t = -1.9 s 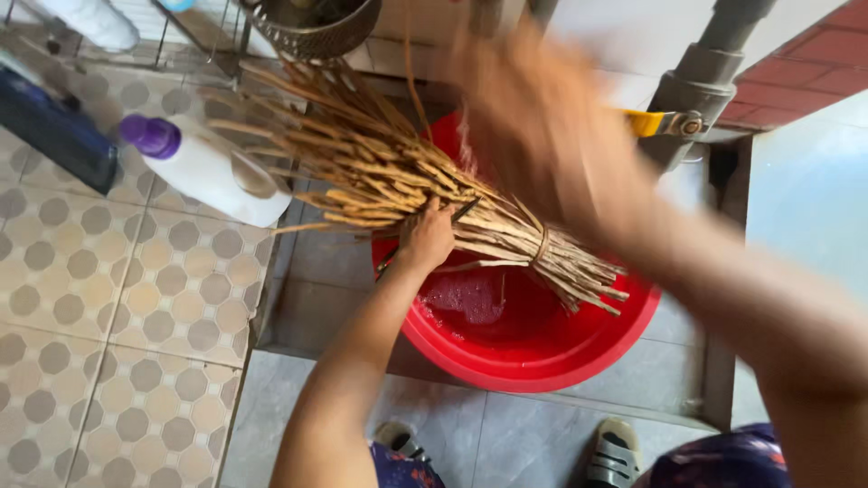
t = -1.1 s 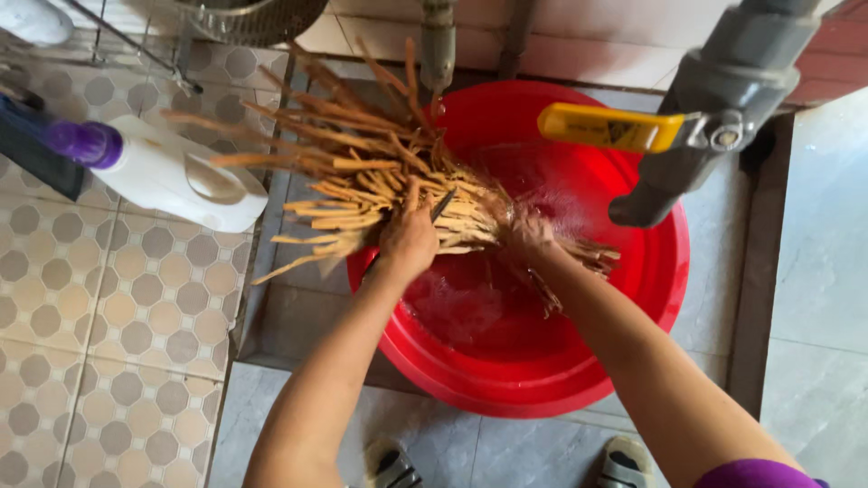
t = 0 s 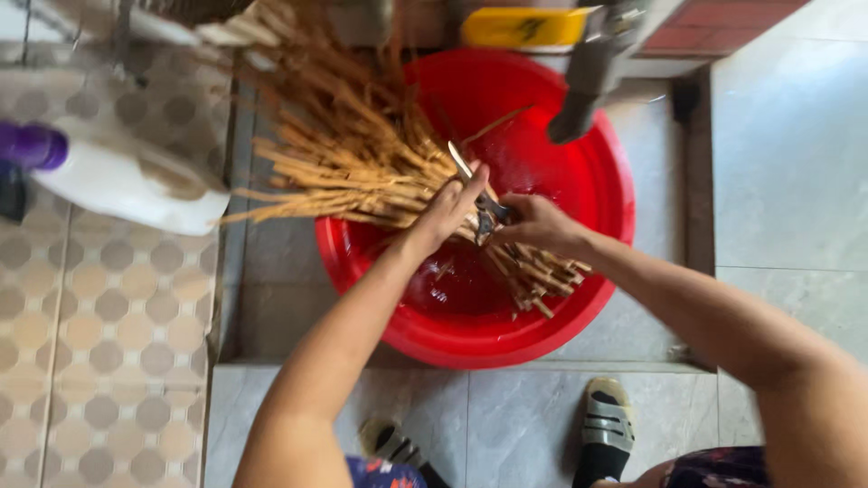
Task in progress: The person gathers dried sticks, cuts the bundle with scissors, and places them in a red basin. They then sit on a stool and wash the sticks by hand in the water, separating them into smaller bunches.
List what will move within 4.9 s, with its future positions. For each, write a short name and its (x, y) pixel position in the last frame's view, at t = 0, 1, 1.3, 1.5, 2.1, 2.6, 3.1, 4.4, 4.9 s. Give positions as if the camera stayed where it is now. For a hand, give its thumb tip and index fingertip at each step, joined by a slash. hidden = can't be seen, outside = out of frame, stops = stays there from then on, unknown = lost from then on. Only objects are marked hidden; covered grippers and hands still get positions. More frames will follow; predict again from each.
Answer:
bundle of dried sticks: (420, 183) (400, 189) (403, 182) (410, 188) (414, 181) (468, 211) (637, 226) outside outside
metal scissors: (481, 201) (798, 361) (746, 447) stops
red plastic basin: (477, 217) (477, 217) (477, 217) (477, 217) (476, 221) (535, 265) (708, 307) outside outside
left hand: (479, 180)/(476, 168) (425, 203)/(417, 192) (475, 206)/(452, 169) (465, 220)/(450, 180) (331, 217)/(333, 221) (375, 245)/(376, 253) (515, 242)/(521, 252) (765, 221)/(759, 209) (845, 183)/(807, 174)
right hand: (497, 235)/(497, 211) (775, 353)/(767, 364) (752, 412)/(758, 420) (750, 324)/(757, 313) (599, 234)/(591, 219) (674, 276)/(663, 259) outside/(867, 321) (772, 322)/(788, 270) (830, 245)/(844, 202)

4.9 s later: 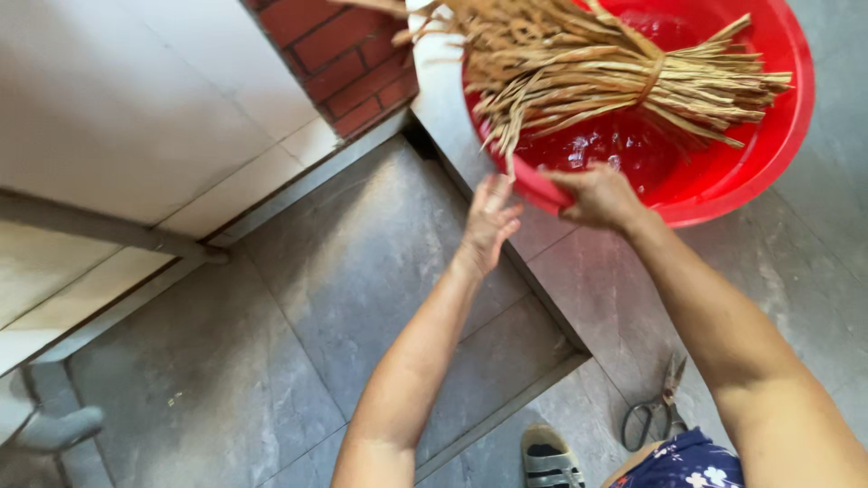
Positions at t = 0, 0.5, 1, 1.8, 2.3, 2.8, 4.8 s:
bundle of dried sticks: (576, 65) (554, 24) hidden hidden hidden hidden hidden
red plastic basin: (640, 81) (583, 103) hidden hidden hidden hidden hidden
left hand: (501, 181)/(497, 173) (388, 298)/(386, 275) (228, 455)/(211, 428) outside outside outside outside
right hand: (563, 210)/(542, 174) (541, 143)/(539, 114) (403, 347)/(371, 330) outside outside outside unknown

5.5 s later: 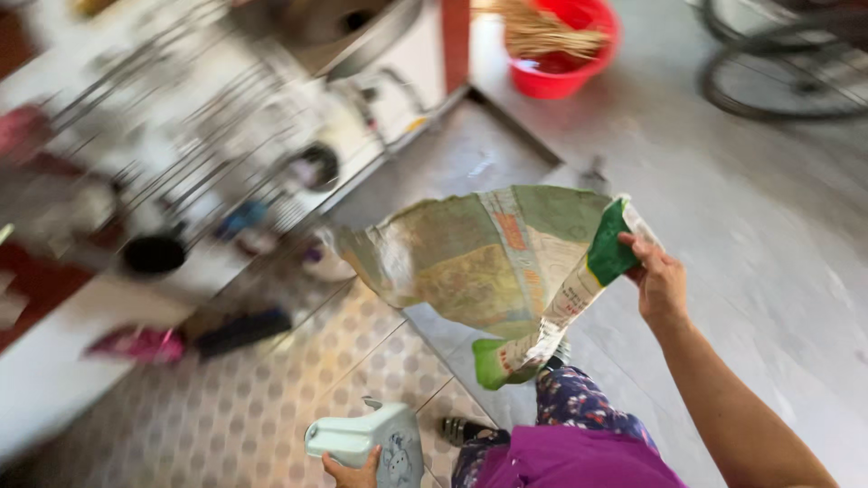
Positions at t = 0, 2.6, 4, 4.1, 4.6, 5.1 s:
light blue plastic stool: (373, 445) outside outside outside outside outside
white and green woven sack: (495, 271) outside outside stops
left hand: (383, 435)/(314, 442) outside outside outside (563, 7)/(564, 27) (548, 36)/(551, 59)
right hand: (643, 248)/(631, 242) outside outside outside outside outside

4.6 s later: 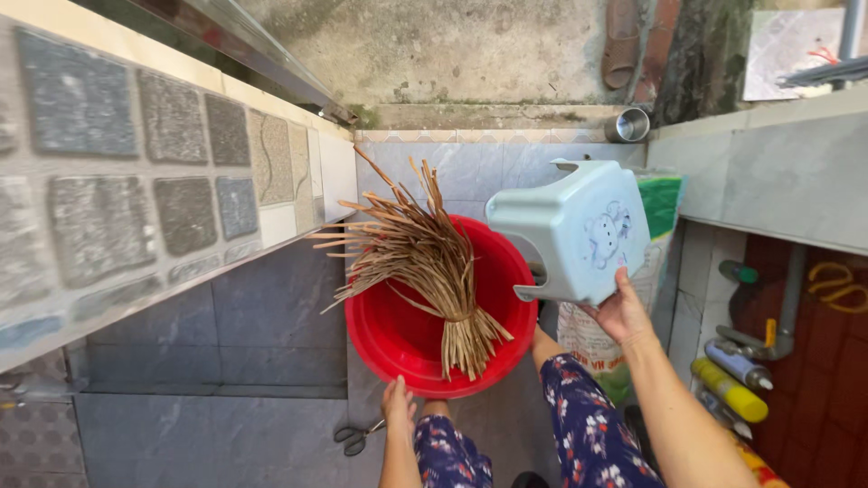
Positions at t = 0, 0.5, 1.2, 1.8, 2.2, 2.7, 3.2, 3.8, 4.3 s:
bundle of dried sticks: (431, 268) (431, 268) (427, 256) (443, 181) (465, 98) (458, 92) (467, 72) (481, 9) outside
red plastic basin: (442, 306) (440, 302) (438, 306) (453, 240) (457, 171) (462, 167) (464, 153) (470, 97) (481, 49)
light blue plastic stool: (580, 233) (539, 186) (504, 220) (535, 146) (572, 94) (570, 74) (576, 68) (591, 16) outside
left hand: (400, 367)/(394, 371) (386, 345)/(375, 358) (345, 331)/(357, 327) (361, 277)/(366, 276) (352, 184)/(354, 187) (359, 179)/(362, 183) (362, 164)/(368, 163) (366, 100)/(368, 102) (380, 20)/(379, 24)
right hand: (622, 266)/(601, 258) (563, 209)/(543, 219) (528, 236)/(522, 236) (555, 170)/(553, 171) (584, 120)/(582, 123) (585, 100)/(580, 101) (588, 96)/(587, 96) (603, 44)/(597, 49) outside

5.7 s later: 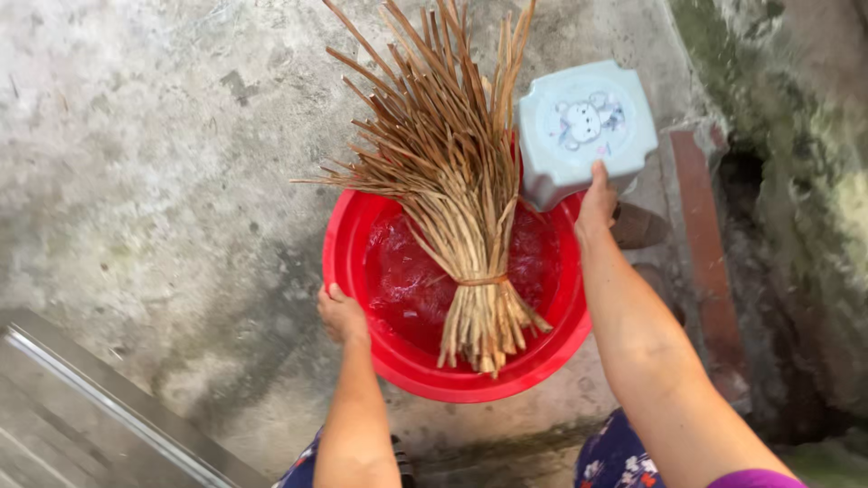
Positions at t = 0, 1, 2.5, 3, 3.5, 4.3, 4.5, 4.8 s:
bundle of dried sticks: (454, 197) (434, 202) (446, 44) (444, 39) (441, 22) (426, 38) (418, 40) (415, 35)
red plastic basin: (461, 271) (447, 272) (454, 89) (456, 76) stops
light blue plastic stool: (586, 130) (586, 312) (578, 52) (583, 47) outside (421, 338) (409, 278) (399, 230)
left hand: (335, 286)/(327, 286) (331, 285)/(335, 290) (361, 135)/(355, 137) (373, 124)/(344, 136) (472, 114)/(513, 73) (465, 127)/(488, 103) (456, 133)/(481, 109) (460, 133)/(480, 109)
right hand: (600, 166)/(597, 175) (642, 349)/(636, 313) (626, 90)/(604, 91) (630, 98)/(606, 99) (696, 28)/(684, 29) (472, 385)/(500, 415) (439, 319)/(454, 334) (467, 308)/(480, 321)

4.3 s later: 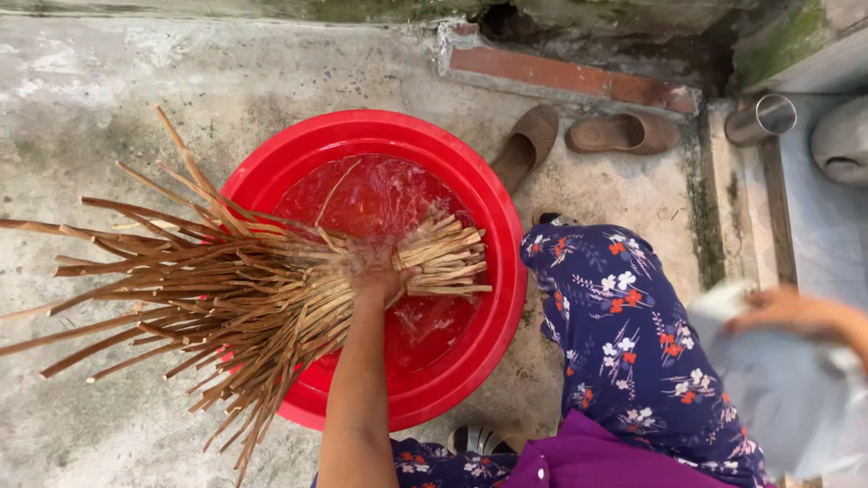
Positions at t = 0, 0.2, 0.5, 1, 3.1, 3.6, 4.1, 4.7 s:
bundle of dried sticks: (292, 291) (292, 302) (287, 305) (290, 301) (381, 365) stops
light blue plastic stool: (773, 386) (656, 383) (558, 380) (554, 365) (566, 364) stops
white and green woven sack: hidden hidden hidden hidden (668, 187) (518, 443) outside outside
right hand: (725, 328)/(740, 305) (620, 344)/(623, 329) (608, 311)/(612, 300) (612, 286)/(614, 283) (614, 79)/(593, 51) (413, 221)/(355, 228) (408, 281)/(375, 303) (401, 299)/(389, 306)

